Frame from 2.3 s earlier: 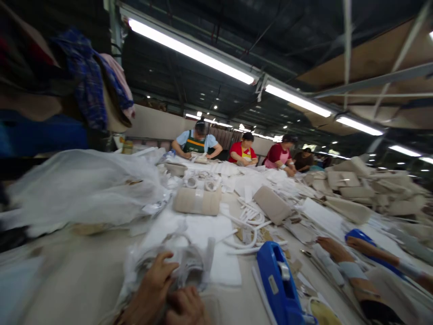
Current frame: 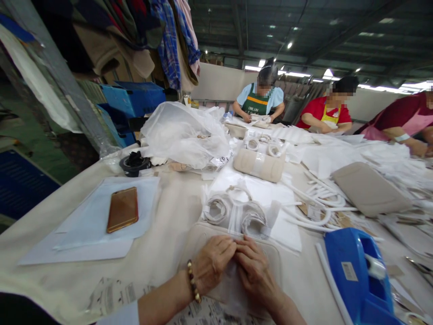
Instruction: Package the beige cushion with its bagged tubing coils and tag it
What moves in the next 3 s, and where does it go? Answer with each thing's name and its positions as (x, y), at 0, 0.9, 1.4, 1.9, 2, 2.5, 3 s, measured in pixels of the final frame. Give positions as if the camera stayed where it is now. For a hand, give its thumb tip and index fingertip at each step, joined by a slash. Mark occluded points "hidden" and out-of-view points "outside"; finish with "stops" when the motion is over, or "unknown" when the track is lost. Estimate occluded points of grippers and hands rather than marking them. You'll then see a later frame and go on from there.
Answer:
translucent plastic wrapping band: (235, 244) hidden hidden (238, 246) (235, 251) (231, 252) (237, 250)
right hand: (242, 259)/(229, 255) (242, 206)/(240, 201) (248, 227)/(246, 218) outside outside outside outside

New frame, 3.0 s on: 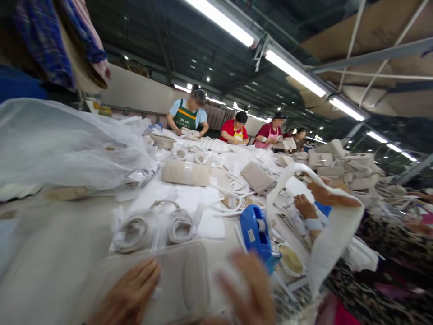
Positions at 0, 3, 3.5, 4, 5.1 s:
translucent plastic wrapping band: (158, 266) hidden hidden (155, 255) (150, 264)
long white wrapping strip: hidden (226, 202) (223, 205) (227, 207) (224, 252)
right hand: (224, 292)/(225, 273) (201, 230)/(208, 219) (193, 218)/(193, 216) (234, 208)/(230, 207) unknown

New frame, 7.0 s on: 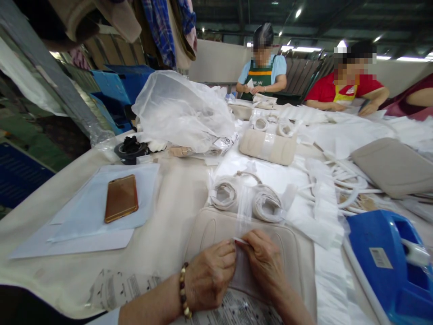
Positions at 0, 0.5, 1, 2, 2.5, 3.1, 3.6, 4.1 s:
translucent plastic wrapping band: (240, 242) (241, 241) (247, 235) hidden hidden (242, 243) stops
piece of clear tape: hidden hidden hidden hidden outside (262, 260) (240, 234) (238, 244)
left hand: (234, 278)/(237, 279) (237, 269)/(244, 262) (230, 271)/(248, 258) unknown
right hand: (242, 239)/(245, 252) (240, 238)/(245, 248) (246, 234)/(251, 236) outside outside (270, 266)/(278, 279) (242, 227)/(243, 225) (248, 237)/(240, 238)

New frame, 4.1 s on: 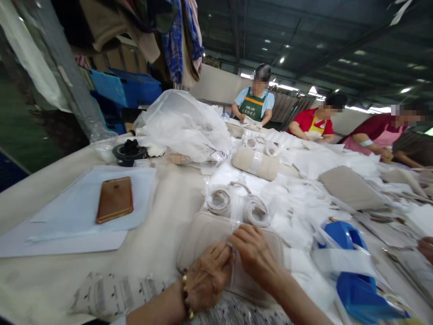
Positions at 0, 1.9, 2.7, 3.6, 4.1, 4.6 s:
long white wrapping strip: (344, 261) (344, 261) (344, 261) (360, 255) (421, 255) (432, 305)

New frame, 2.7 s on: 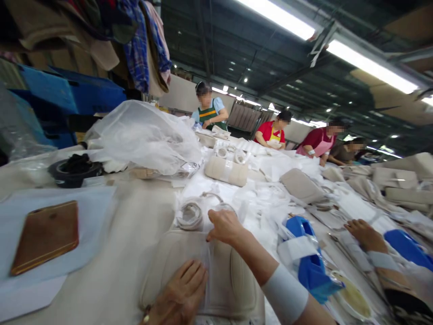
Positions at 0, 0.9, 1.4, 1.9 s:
long white wrapping strip: (297, 248) (310, 243) (338, 236) (340, 276)
right hand: (206, 237)/(210, 221) (279, 214)/(280, 218) (333, 203)/(327, 200) (332, 315)/(303, 277)

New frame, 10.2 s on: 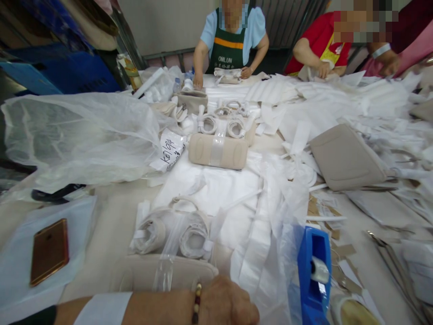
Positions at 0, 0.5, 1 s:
beige cushion with bagged coils: (164, 282) (164, 282) (166, 292)
translucent plastic wrapping band: (164, 274) (164, 274) (169, 281)
left hand: outside outside (135, 261)/(141, 240)

